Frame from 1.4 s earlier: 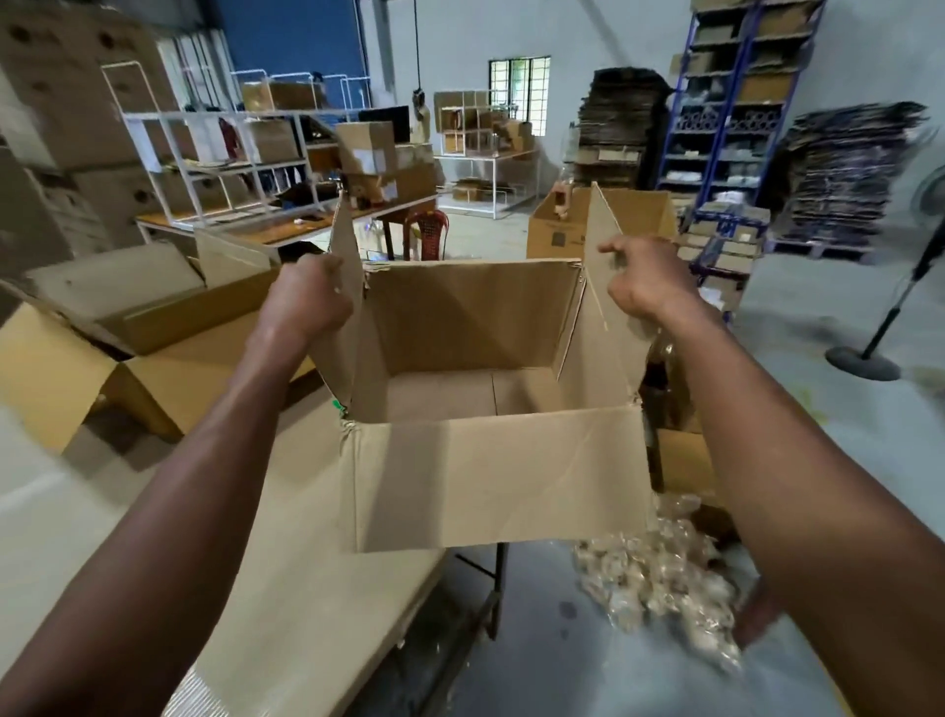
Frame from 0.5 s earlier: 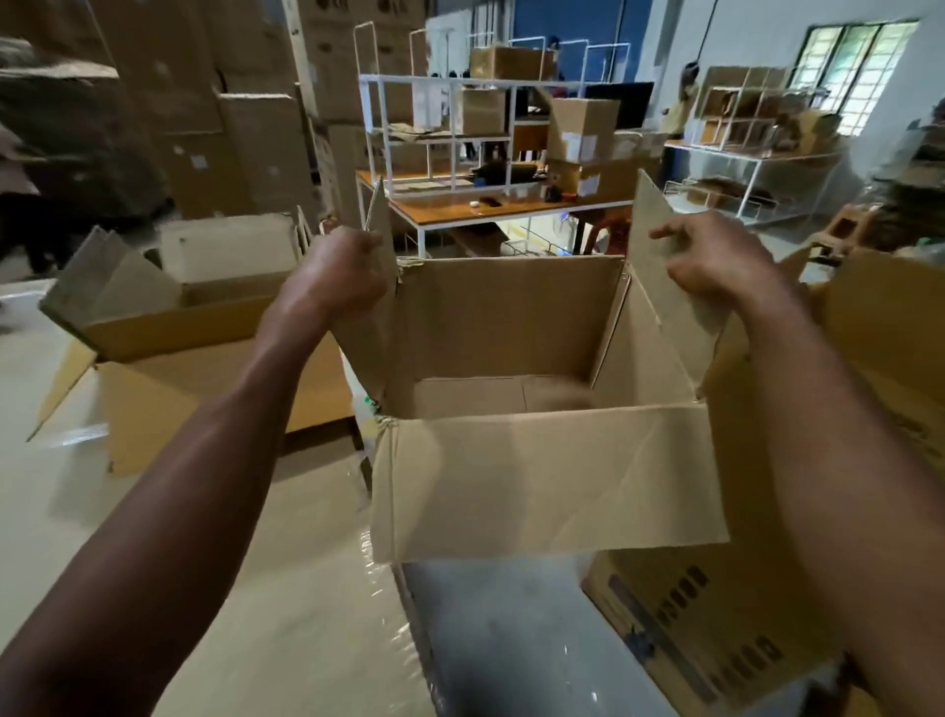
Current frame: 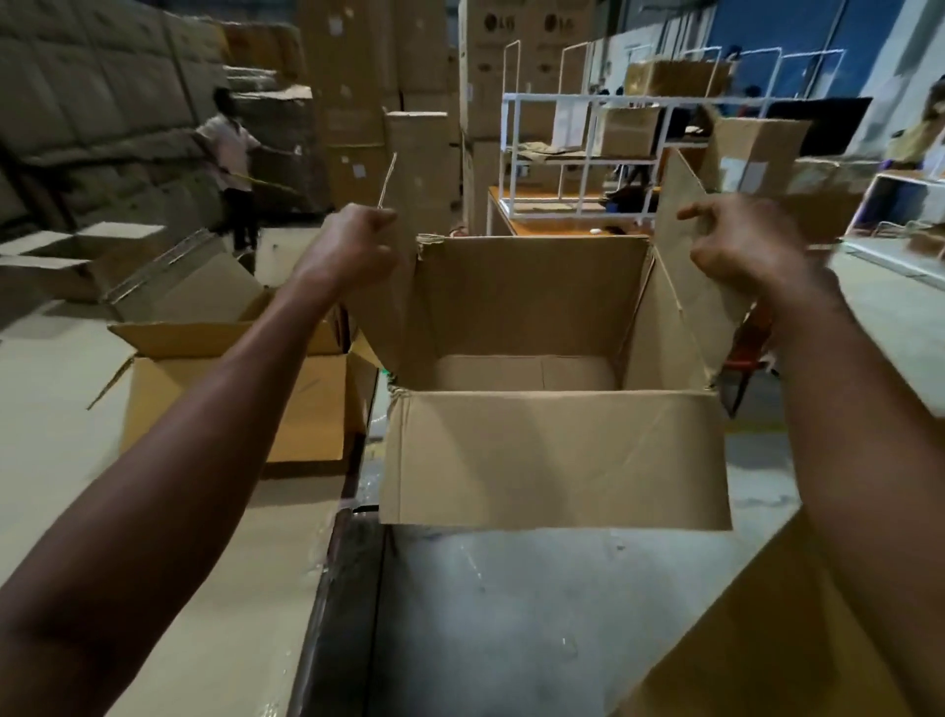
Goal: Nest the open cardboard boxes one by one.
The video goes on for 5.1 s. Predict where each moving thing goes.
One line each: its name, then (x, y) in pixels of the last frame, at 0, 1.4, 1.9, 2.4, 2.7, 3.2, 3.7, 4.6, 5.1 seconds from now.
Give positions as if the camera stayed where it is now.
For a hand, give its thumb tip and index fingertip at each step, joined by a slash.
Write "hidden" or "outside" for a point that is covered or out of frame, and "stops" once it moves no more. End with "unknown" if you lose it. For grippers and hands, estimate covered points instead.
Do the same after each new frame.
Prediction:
medium worn brown cardboard box: (539, 362) (412, 114) (269, 149) (221, 217) (228, 252) (228, 280) (229, 286) (248, 327) (240, 334)
left hand: (385, 249)/(388, 200) (334, 26)/outside unknown
right hand: (696, 245)/(680, 205) (508, 43)/(493, 3) (392, 52)/(369, 25) (328, 78)/(306, 59) (321, 102)/(298, 88) (314, 125)/(291, 115) (308, 131)/(284, 122) (318, 181)/(297, 178) (314, 190)/(293, 189)

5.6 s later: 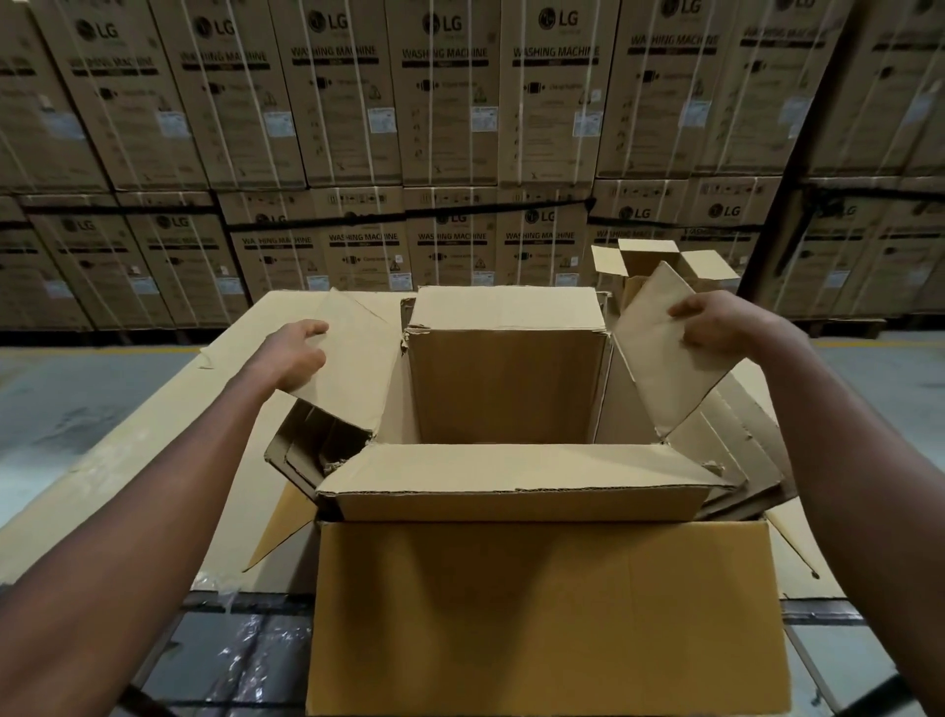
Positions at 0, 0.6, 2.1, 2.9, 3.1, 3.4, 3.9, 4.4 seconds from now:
medium worn brown cardboard box: (509, 407) (509, 406) (595, 319) stops
left hand: (318, 350)/(325, 321) (343, 370)/(334, 353) outside outside outside outside (932, 380)/(927, 376) (818, 284)/(817, 282)
right hand: (689, 331)/(671, 308) (689, 393)/(700, 381) outside outside outside outside (943, 367)/(931, 362) (827, 295)/(821, 290)

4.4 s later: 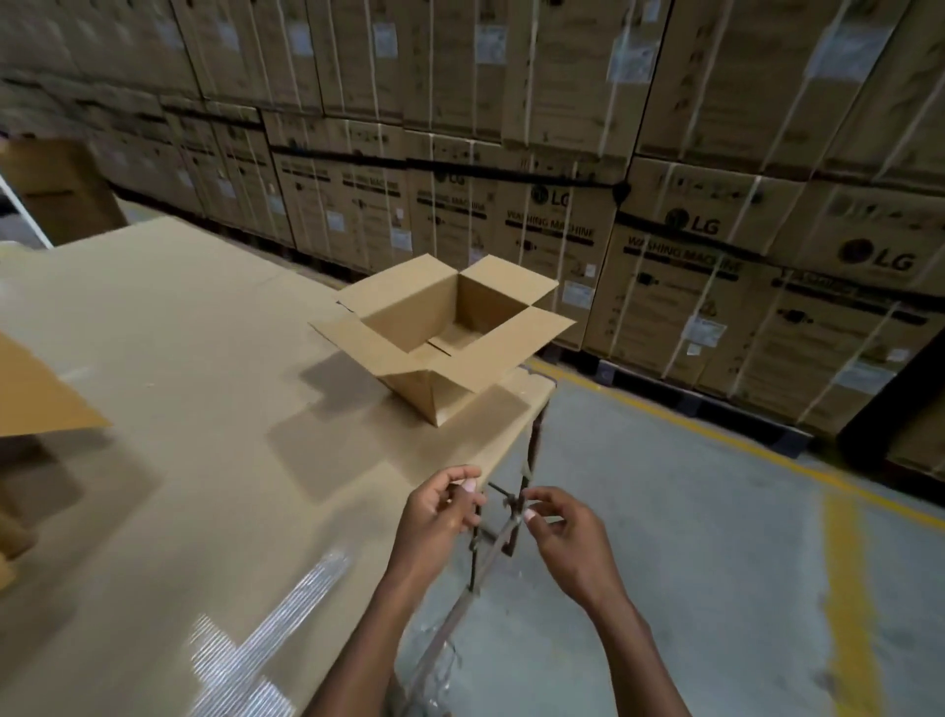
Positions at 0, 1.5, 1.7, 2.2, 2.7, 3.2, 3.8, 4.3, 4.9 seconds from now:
small light brown cardboard box: (443, 337) (452, 334) (454, 336) (462, 325) (462, 355) (456, 488) outside outside hidden
left hand: (469, 484)/(481, 478) (387, 329)/(359, 327) (380, 337)/(346, 334) (392, 324)/(375, 308) (408, 365)/(380, 352) (456, 604)/(396, 598) unknown
right hand: (529, 515)/(521, 498) (506, 278)/(500, 262) (508, 281)/(504, 270) (505, 262)/(487, 253) (492, 275)/(472, 266) (467, 359)/(423, 351) (243, 684)/(131, 691) outside unknown

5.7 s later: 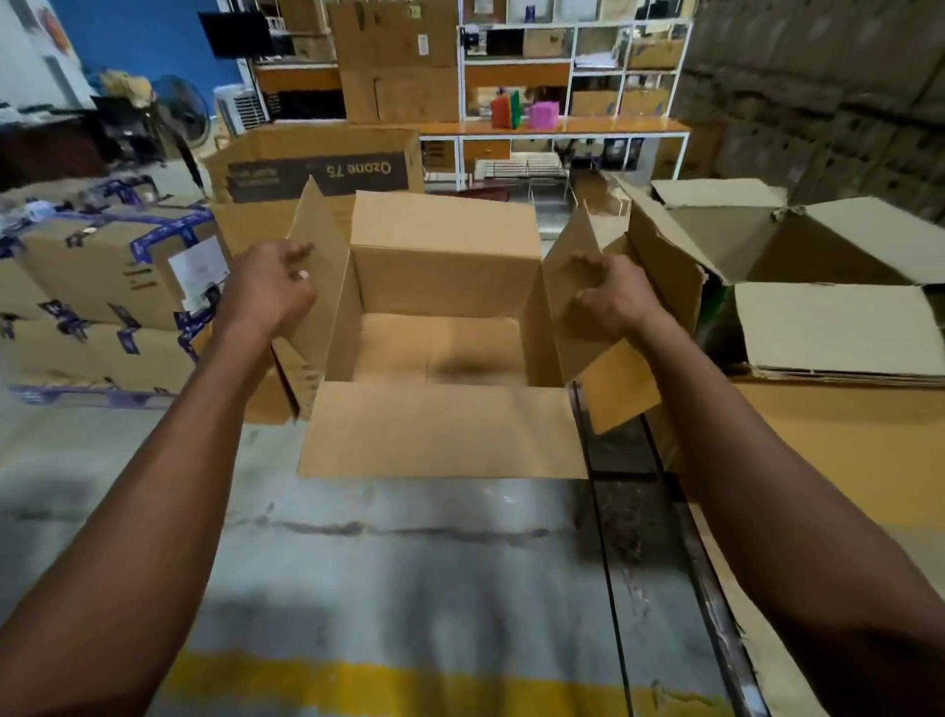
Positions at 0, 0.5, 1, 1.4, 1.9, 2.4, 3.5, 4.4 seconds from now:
small light brown cardboard box: (443, 340) (448, 188) (537, 66) (665, 52) (745, 128) (743, 168) (741, 225) (747, 246)
left hand: (301, 268)/(304, 231) (349, 125)/(355, 102) (450, 5)/outside outside (702, 61)/(729, 42) (722, 106)/(749, 96) (720, 179)/(748, 169) (710, 215)/(726, 220)
right hand: (582, 296)/(577, 252) (569, 149)/(573, 111) (660, 32)/outside (800, 5)/outside (863, 104)/(918, 58) (831, 162)/(880, 136) (807, 231)/(847, 227) (785, 271)/(810, 276)

